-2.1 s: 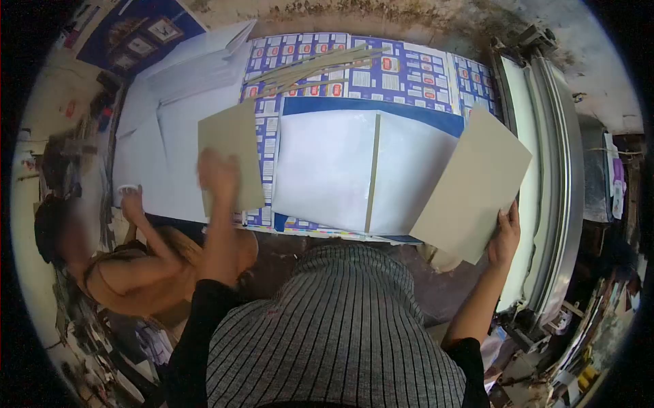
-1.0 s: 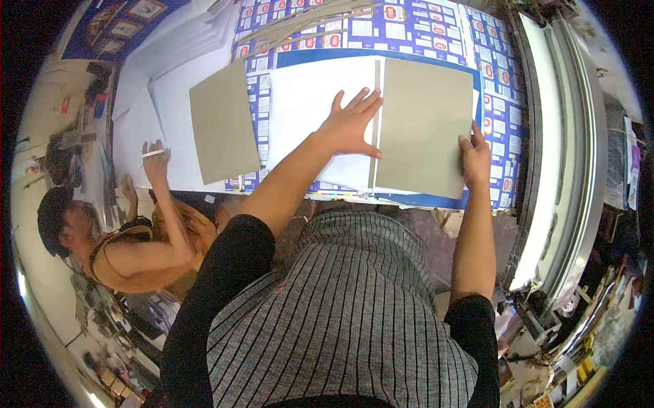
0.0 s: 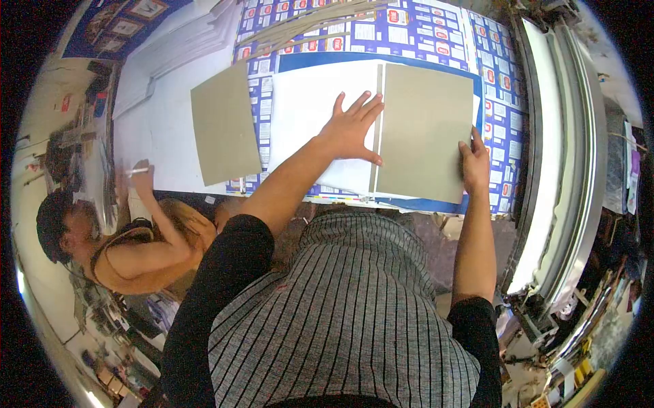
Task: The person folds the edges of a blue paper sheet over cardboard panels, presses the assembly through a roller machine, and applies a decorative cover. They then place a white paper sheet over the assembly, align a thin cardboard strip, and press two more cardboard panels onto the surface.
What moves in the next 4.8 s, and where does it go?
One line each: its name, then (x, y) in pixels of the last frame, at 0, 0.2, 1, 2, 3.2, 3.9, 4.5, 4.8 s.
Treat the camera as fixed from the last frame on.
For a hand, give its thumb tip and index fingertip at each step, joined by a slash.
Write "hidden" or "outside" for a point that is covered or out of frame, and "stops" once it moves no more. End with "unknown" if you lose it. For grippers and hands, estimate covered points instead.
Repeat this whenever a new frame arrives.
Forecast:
right hand: (460, 141)/(470, 126) (461, 139)/(470, 123) (474, 89)/(481, 97) (471, 79)/(479, 53) (461, 183)/(464, 196) (451, 154)/(471, 138) (450, 153)/(468, 135) (453, 136)/(469, 136)

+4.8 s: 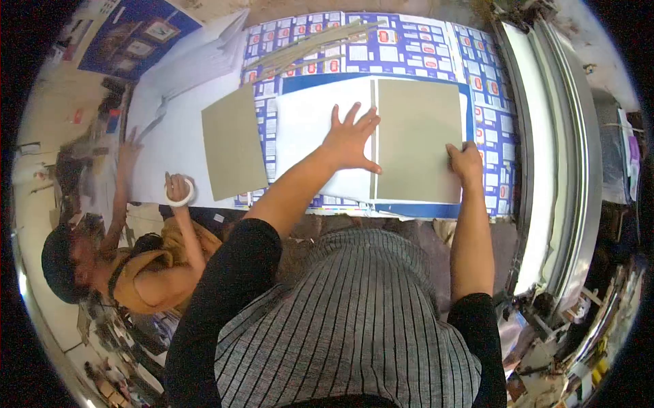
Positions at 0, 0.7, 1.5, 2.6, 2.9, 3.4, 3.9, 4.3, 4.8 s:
grey-brown cardboard panel: (419, 141) (503, 128) (425, 138) (421, 140) stops
left hand: (377, 170)/(376, 114) (376, 171)/(374, 115) (377, 184)/(374, 136) stops
right hand: (446, 144)/(462, 143) (528, 144)/(542, 147) (456, 143)/(467, 132) (449, 145)/(461, 131) stops

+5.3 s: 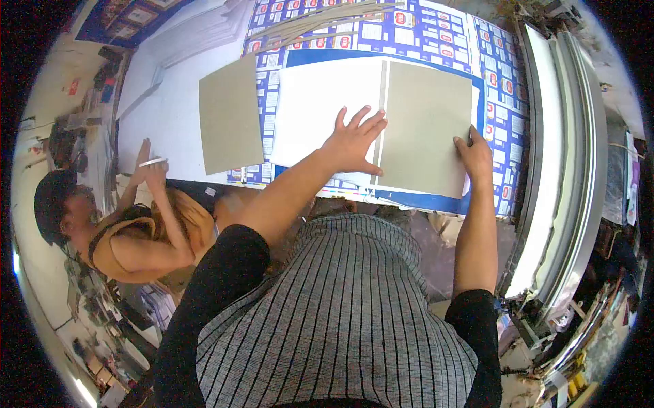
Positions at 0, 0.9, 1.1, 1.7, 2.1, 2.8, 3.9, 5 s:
grey-brown cardboard panel: (427, 129) (420, 144) (419, 140) (424, 136) (420, 139) (423, 134) (425, 131) (421, 139)
left hand: (379, 172)/(382, 119) (372, 185)/(378, 132) (374, 180)/(379, 127) (375, 175)/(382, 122) unknown
right hand: (456, 136)/(473, 125) (455, 151)/(468, 143) (461, 150)/(467, 142) (461, 149)/(468, 138) (458, 151)/(464, 130) (419, 93)/(415, 69) (402, 100)/(390, 78) (455, 83)/(460, 86)

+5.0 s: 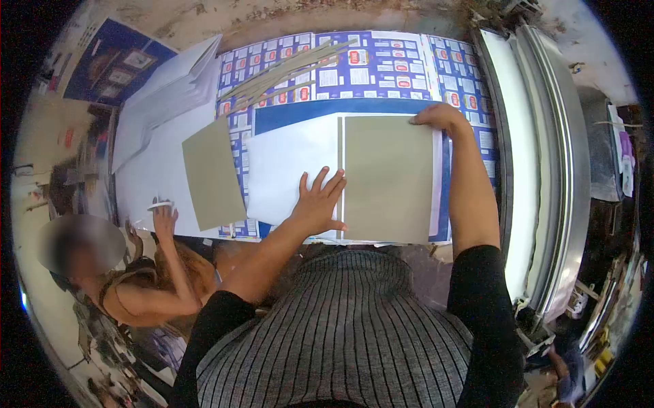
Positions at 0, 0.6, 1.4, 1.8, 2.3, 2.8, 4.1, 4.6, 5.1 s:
grey-brown cardboard panel: (388, 180) (385, 167) (388, 166) (388, 168) (388, 168) (388, 168) (388, 168) (395, 170) (396, 169)
left hand: (343, 229)/(342, 178) (358, 200)/(350, 151) unknown
right hand: (414, 118)/(422, 118) (410, 113)/(409, 98) (423, 219)/(427, 218) (420, 222)/(420, 231) (425, 221)/(440, 226) (374, 194)/(380, 183) (350, 139)/(349, 120) (351, 118)/(351, 93) (342, 113)/(343, 104)

